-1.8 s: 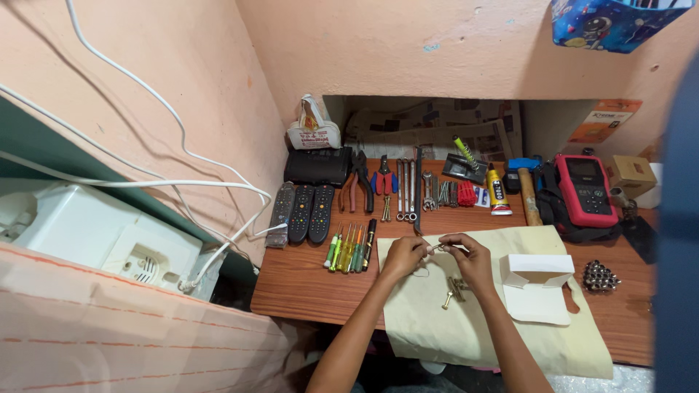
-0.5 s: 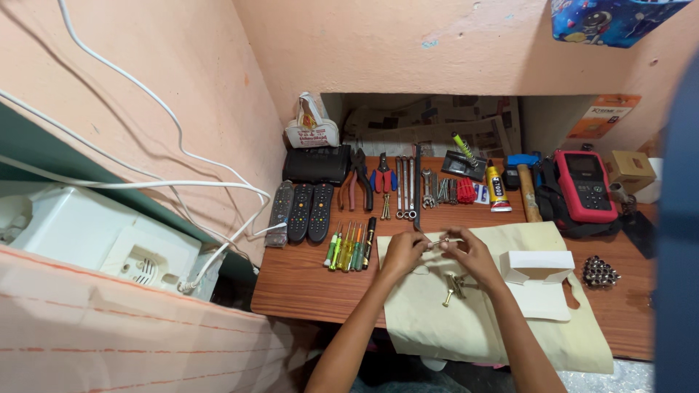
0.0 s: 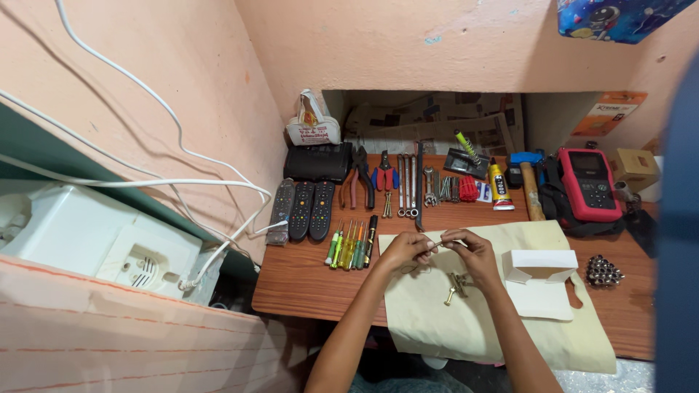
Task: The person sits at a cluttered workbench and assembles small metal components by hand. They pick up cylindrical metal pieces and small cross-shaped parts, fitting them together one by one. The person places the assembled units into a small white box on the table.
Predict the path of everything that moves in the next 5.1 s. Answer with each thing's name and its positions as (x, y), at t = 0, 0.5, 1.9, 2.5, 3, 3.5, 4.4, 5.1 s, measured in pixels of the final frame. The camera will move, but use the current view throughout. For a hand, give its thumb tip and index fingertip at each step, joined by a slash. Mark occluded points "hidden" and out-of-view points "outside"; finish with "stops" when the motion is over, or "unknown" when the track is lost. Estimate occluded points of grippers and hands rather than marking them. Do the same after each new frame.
metal bolt: (439, 245) (434, 241) (424, 255) stops
metal bolt with nut: hidden hidden (460, 290) (447, 285) (444, 280) (442, 281) (437, 281) (436, 280)
left hand: (432, 242)/(434, 251) (427, 243)/(430, 244) (449, 284)/(457, 279) (439, 285)/(439, 281) (436, 282)/(436, 282) (436, 284)/(437, 282) (433, 283)/(433, 283) (437, 284)/(431, 280)
right hand: (449, 245)/(445, 239) (445, 242)/(440, 233) (482, 278)/(475, 267) (459, 281)/(459, 279) (451, 286)/(454, 264) (444, 282)/(450, 269) (440, 277)/(442, 273) (443, 272)/(444, 276)

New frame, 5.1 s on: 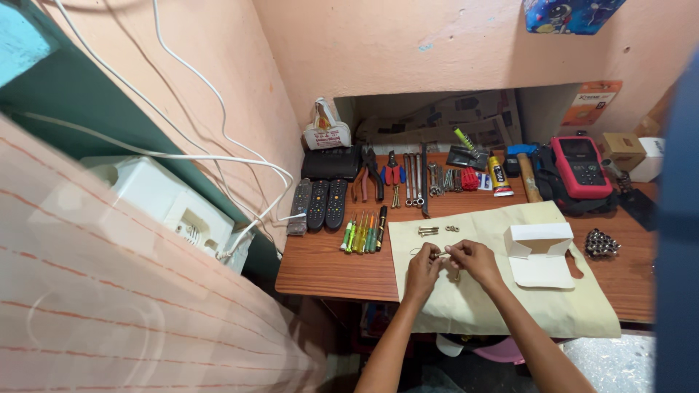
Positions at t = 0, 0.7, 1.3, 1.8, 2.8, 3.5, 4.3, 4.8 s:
right hand: (449, 249)/(450, 254) (452, 253)/(451, 240) (450, 248)/(451, 247) (454, 243)/(453, 247) (457, 243)/(453, 251) (475, 229)/(456, 255) (468, 231)/(457, 256) (448, 243)/(450, 249)

